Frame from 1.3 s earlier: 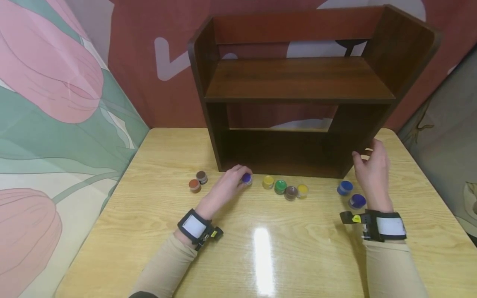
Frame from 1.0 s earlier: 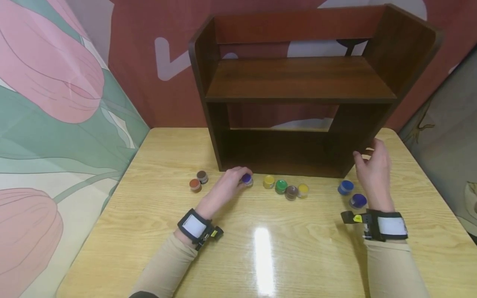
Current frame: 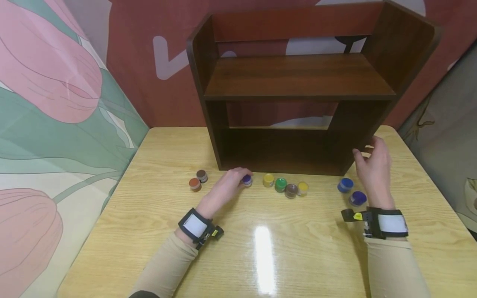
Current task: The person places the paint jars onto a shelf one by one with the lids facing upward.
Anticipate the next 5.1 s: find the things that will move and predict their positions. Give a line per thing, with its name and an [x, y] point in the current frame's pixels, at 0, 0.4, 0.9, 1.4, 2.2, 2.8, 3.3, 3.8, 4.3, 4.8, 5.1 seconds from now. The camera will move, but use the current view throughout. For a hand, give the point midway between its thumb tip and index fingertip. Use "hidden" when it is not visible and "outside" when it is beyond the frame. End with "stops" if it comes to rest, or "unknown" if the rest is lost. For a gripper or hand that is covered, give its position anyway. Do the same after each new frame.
small purple paint jar: [247, 180] [247, 180] [247, 180] [247, 180] [247, 180] [247, 171] [246, 168] [249, 166] [247, 162] [244, 155] [244, 152]
left hand: [252, 180] [252, 180] [252, 181] [253, 181] [253, 180] [253, 169] [251, 167] [253, 166] [251, 161] [247, 154] [247, 152]

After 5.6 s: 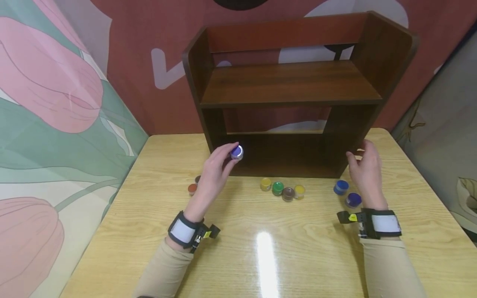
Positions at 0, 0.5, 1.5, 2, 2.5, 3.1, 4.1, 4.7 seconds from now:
small purple paint jar: [236, 152] [236, 148] [236, 138] [230, 132] [229, 124] [226, 116] [225, 102] [226, 95]
left hand: [240, 152] [240, 147] [239, 137] [233, 131] [231, 122] [228, 114] [228, 99] [229, 94]

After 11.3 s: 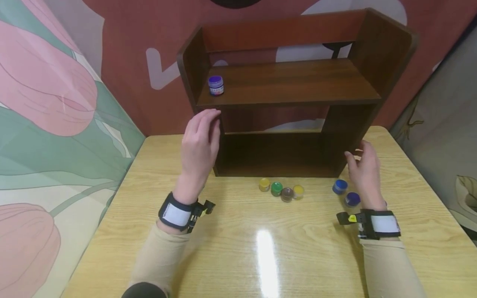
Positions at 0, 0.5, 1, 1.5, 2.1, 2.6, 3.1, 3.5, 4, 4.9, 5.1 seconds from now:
small yellow paint jar: [264, 185] [264, 185] [264, 185] [264, 185] [264, 184] [261, 185] [256, 184] [255, 185] stops
left hand: [221, 115] [240, 144] [262, 173] [268, 183] [269, 185] [266, 184] [259, 185] [258, 188] [262, 185] [258, 188] [258, 188]

